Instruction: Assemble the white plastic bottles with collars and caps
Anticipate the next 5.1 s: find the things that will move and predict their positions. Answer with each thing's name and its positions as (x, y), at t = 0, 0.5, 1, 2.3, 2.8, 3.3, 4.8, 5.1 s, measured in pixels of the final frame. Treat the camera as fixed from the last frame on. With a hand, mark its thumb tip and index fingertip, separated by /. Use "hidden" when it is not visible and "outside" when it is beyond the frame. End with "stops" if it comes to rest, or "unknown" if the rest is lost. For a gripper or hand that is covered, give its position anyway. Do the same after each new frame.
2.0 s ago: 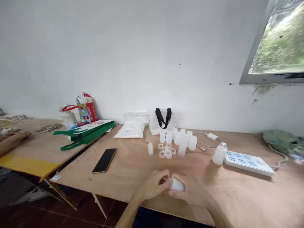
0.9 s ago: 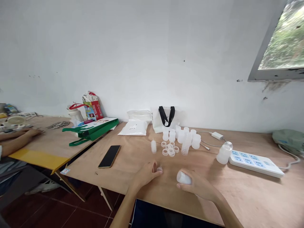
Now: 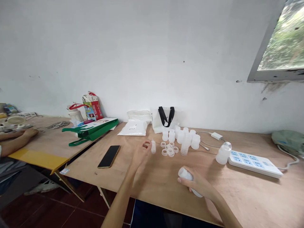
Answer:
white plastic bottle: (189, 181) (188, 179) (187, 179) (188, 179) (187, 179) (179, 183) (178, 176) (179, 175)
clear bottle nipple: (148, 144) (152, 138) (152, 139) (153, 140) stops
white collar ring: (182, 172) (181, 171) (181, 171) (181, 171) (180, 171) (172, 176) (165, 159) (169, 148)
left hand: (152, 144)/(152, 145) (153, 137)/(155, 137) (153, 138)/(155, 138) (154, 140)/(155, 139) (156, 145)/(156, 144) (178, 169)/(169, 181) (170, 160)/(166, 163) (170, 151)/(168, 144)
right hand: (179, 179)/(184, 180) (177, 177)/(182, 179) (177, 177)/(182, 179) (178, 177)/(183, 178) (177, 177)/(181, 179) (175, 182)/(174, 178) (172, 177)/(176, 178) (172, 175)/(176, 176)

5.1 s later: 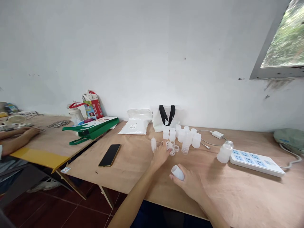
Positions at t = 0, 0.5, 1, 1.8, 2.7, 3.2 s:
white plastic bottle: (179, 174) (198, 166) (195, 144) (194, 140) stops
white plastic bottle: (224, 155) (224, 155) (224, 155) (224, 155) (213, 156) hidden
clear dome cap: (228, 146) (228, 146) (228, 146) (228, 146) (216, 147) (165, 169)
white collar ring: (227, 149) (227, 149) (227, 149) (227, 149) (215, 150) hidden
left hand: (170, 149)/(168, 143) (170, 165)/(170, 164) (169, 168)/(169, 173) (170, 168)/(169, 173) (170, 168)/(168, 174) (173, 169)/(169, 172)
right hand: (172, 174)/(176, 175) (194, 167)/(197, 160) (193, 147)/(198, 143) (195, 145)/(197, 142) (208, 148)/(212, 148) unknown

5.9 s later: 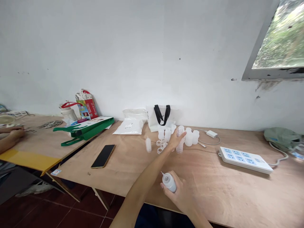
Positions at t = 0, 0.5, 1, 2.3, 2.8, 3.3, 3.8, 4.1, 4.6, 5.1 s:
white plastic bottle: (171, 184) (171, 184) (171, 183) (174, 193) (174, 186) (174, 178) (179, 174) (178, 173) (176, 176) (175, 175)
clear bottle nipple: (165, 177) (165, 176) (165, 176) (162, 177) (164, 178) (166, 171) (172, 164) (171, 163) (168, 167) (166, 168)
white collar ring: (167, 179) (167, 178) (167, 178) (166, 179) (167, 178) (169, 172) (175, 167) (174, 166) (171, 170) (170, 170)
right hand: (164, 184)/(166, 183) (164, 184)/(166, 183) (164, 183)/(167, 182) (162, 196)/(164, 188) (168, 193)/(167, 189) (168, 179)/(169, 178) (171, 175)/(172, 173) (170, 174)/(170, 172) (169, 178)/(170, 176) (168, 177)/(170, 174)

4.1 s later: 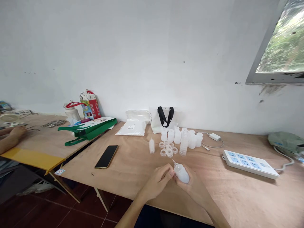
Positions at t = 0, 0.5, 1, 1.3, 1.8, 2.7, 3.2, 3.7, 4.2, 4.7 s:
white plastic bottle: (183, 175) (181, 178) (180, 177) (179, 184) (185, 190) (182, 183) stops
clear bottle nipple: (176, 165) (173, 169) (172, 170) (169, 175) (171, 177) (158, 163) (150, 137) (151, 140) stops
white collar ring: (179, 168) (176, 171) (174, 171) (173, 179) (175, 179) (176, 170) stops
left hand: (174, 170)/(175, 180) (176, 174)/(176, 171) (173, 169)/(173, 174) (173, 176)/(167, 182) (175, 175)/(170, 181) (160, 165)/(159, 163) (152, 136)/(151, 135) (153, 139)/(151, 137) (153, 141)/(152, 138) (159, 152)/(160, 153)
right hand: (175, 176)/(175, 174) (174, 180)/(175, 179) (173, 179)/(174, 176) (173, 187)/(174, 184) (173, 189)/(175, 186) (172, 173)/(174, 175) (171, 173)/(173, 176) (171, 173)/(173, 175) (171, 174)/(173, 176) (170, 176)/(172, 178)

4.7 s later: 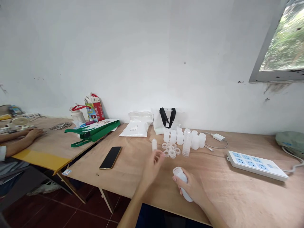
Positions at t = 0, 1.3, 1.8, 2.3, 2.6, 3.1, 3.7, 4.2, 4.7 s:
white plastic bottle: (183, 185) (184, 175) (196, 158) (203, 146) stops
white collar ring: (177, 171) (150, 146) (150, 146) (149, 144) (139, 137) (170, 148) hidden hidden hidden
left hand: (162, 153)/(162, 154) (170, 170)/(172, 172) (147, 154)/(148, 152) (151, 146)/(151, 145) (142, 140)/(142, 138) (172, 151)/(172, 147) (178, 154)/(174, 145) (180, 157)/(176, 146) (180, 157)/(177, 147)
right hand: (173, 177)/(175, 179) (180, 176)/(183, 167) unknown

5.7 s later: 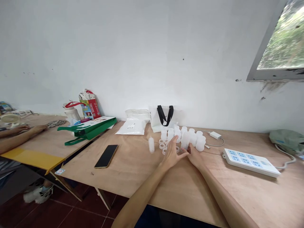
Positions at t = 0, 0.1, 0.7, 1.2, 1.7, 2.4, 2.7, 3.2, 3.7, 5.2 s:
left hand: (187, 152)/(178, 136) (190, 148)/(180, 133) (189, 151)/(189, 140) (188, 151)/(188, 140) (188, 153)/(189, 141) (188, 153)/(191, 146) (188, 153)/(191, 145) (188, 153)/(191, 146) (188, 154)/(191, 145) (178, 149)/(180, 146)
right hand: (183, 149)/(184, 147) (184, 149)/(184, 147) (185, 150)/(184, 147) (185, 152)/(184, 147) (186, 153)/(184, 147) (188, 154)/(185, 146) (188, 153)/(185, 147) (188, 154)/(185, 148) (188, 154)/(185, 149) (184, 150)/(187, 145)

